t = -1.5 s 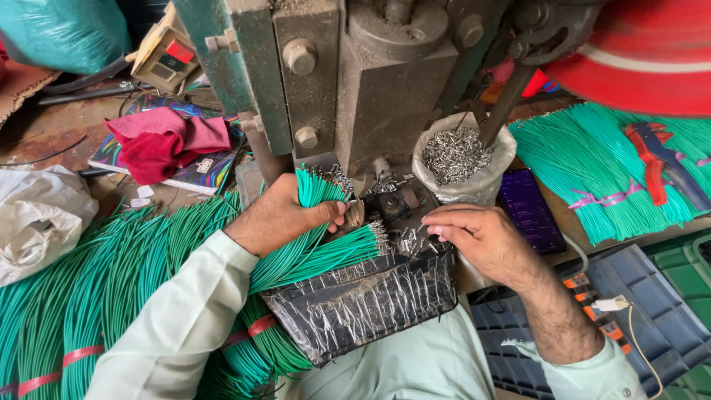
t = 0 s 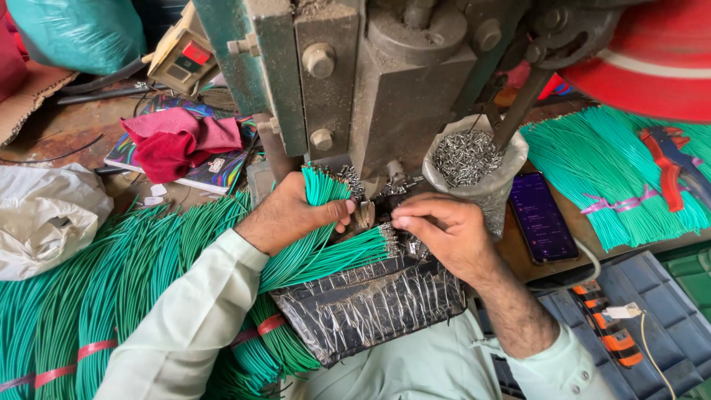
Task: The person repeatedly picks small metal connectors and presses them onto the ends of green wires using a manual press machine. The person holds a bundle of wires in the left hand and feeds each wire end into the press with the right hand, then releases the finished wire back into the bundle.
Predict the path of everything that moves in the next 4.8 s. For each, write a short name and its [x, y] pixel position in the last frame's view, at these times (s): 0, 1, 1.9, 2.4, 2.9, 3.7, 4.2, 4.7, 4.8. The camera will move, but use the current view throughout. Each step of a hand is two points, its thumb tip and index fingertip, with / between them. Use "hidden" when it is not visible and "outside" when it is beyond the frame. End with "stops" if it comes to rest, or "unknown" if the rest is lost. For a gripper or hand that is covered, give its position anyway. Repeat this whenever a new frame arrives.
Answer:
right hand: [400, 221]/[396, 213] [380, 202]/[376, 198] [407, 210]/[399, 205] [382, 203]/[376, 196] [422, 240]/[422, 226] [385, 196]/[380, 192] [381, 202]/[377, 197] [418, 218]/[409, 210] [431, 233]/[427, 218]

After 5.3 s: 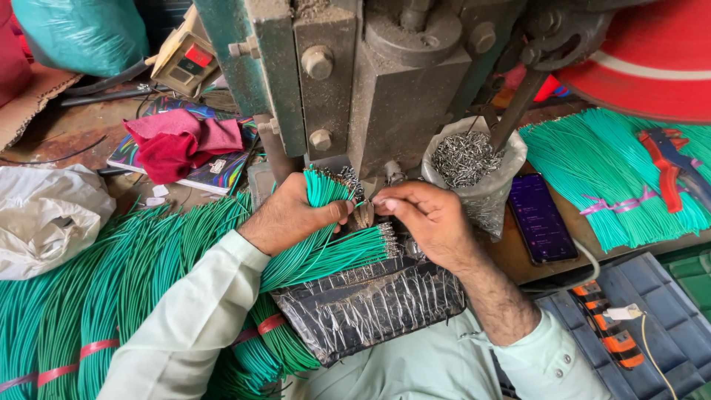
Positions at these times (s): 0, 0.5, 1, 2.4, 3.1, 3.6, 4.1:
right hand: [394, 206]/[384, 198] [377, 204]/[375, 201] [419, 246]/[420, 236] [427, 248]/[424, 237] [379, 204]/[375, 199] [403, 227]/[394, 220] [406, 206]/[398, 199]

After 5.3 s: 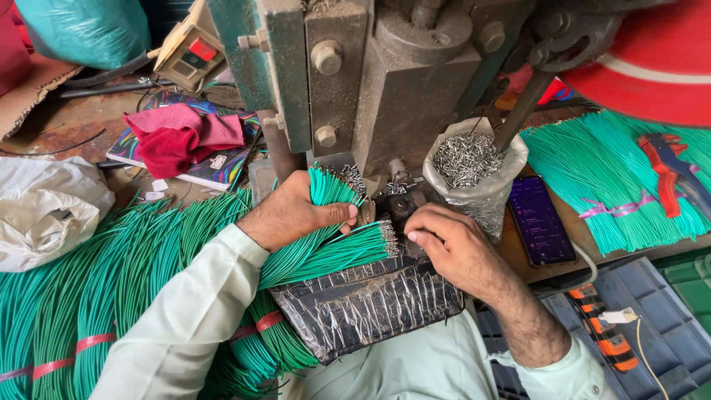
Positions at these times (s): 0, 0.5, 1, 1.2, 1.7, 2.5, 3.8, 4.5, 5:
right hand: [414, 236]/[411, 230] [387, 200]/[383, 196] [381, 201]/[377, 198] [380, 202]/[375, 200] [434, 250]/[432, 239] [382, 204]/[378, 198] [383, 205]/[379, 200] [449, 175]/[448, 166] [430, 241]/[426, 235]

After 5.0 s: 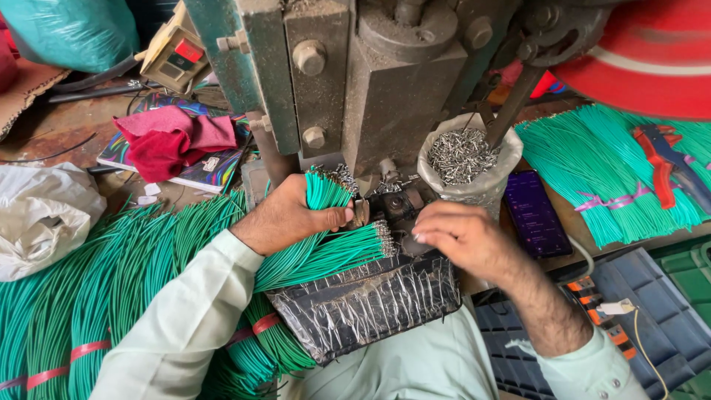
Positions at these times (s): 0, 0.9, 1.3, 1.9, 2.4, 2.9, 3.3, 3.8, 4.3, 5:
right hand: [424, 239]/[420, 233] [424, 207]/[416, 204] [380, 202]/[374, 199] [402, 220]/[393, 213] [406, 206]/[400, 199] [375, 201]/[372, 198] [396, 224]/[388, 218] [418, 219]/[413, 209] [376, 201]/[372, 196] [425, 232]/[420, 227]

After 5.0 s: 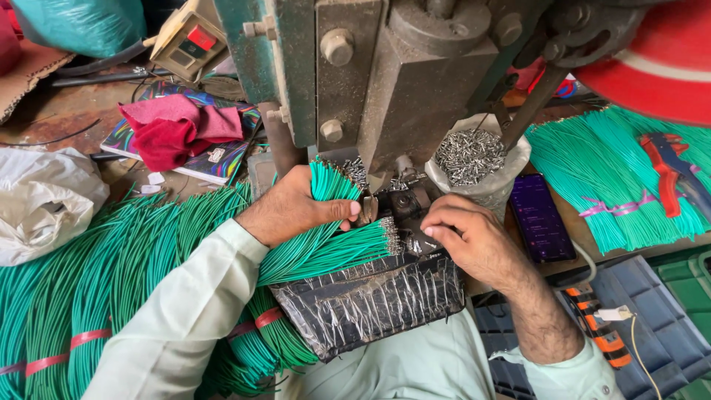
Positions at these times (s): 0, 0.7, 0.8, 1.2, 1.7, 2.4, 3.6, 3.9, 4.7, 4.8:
right hand: [432, 230]/[427, 225] [382, 198]/[378, 193] [383, 200]/[376, 192] [409, 244]/[410, 232] [390, 197]/[386, 191] [390, 209]/[384, 199] [382, 198]/[378, 195] [417, 232]/[407, 225] [383, 198]/[379, 192] [382, 197]/[379, 192]

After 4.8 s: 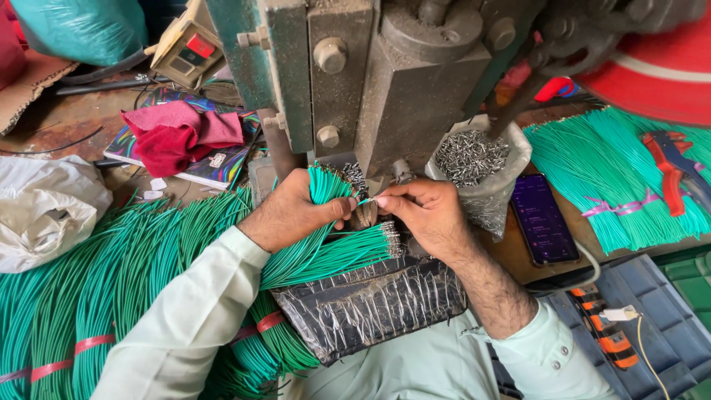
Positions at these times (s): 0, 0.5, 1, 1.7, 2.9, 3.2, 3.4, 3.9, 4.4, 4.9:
right hand: [383, 201]/[379, 196] [429, 236]/[422, 230] [405, 198]/[395, 192] [396, 217]/[387, 210] [388, 197]/[383, 192] [382, 199]/[377, 194] [387, 206]/[381, 199] [470, 169]/[467, 161] [432, 245]/[424, 241] [428, 204]/[424, 197]

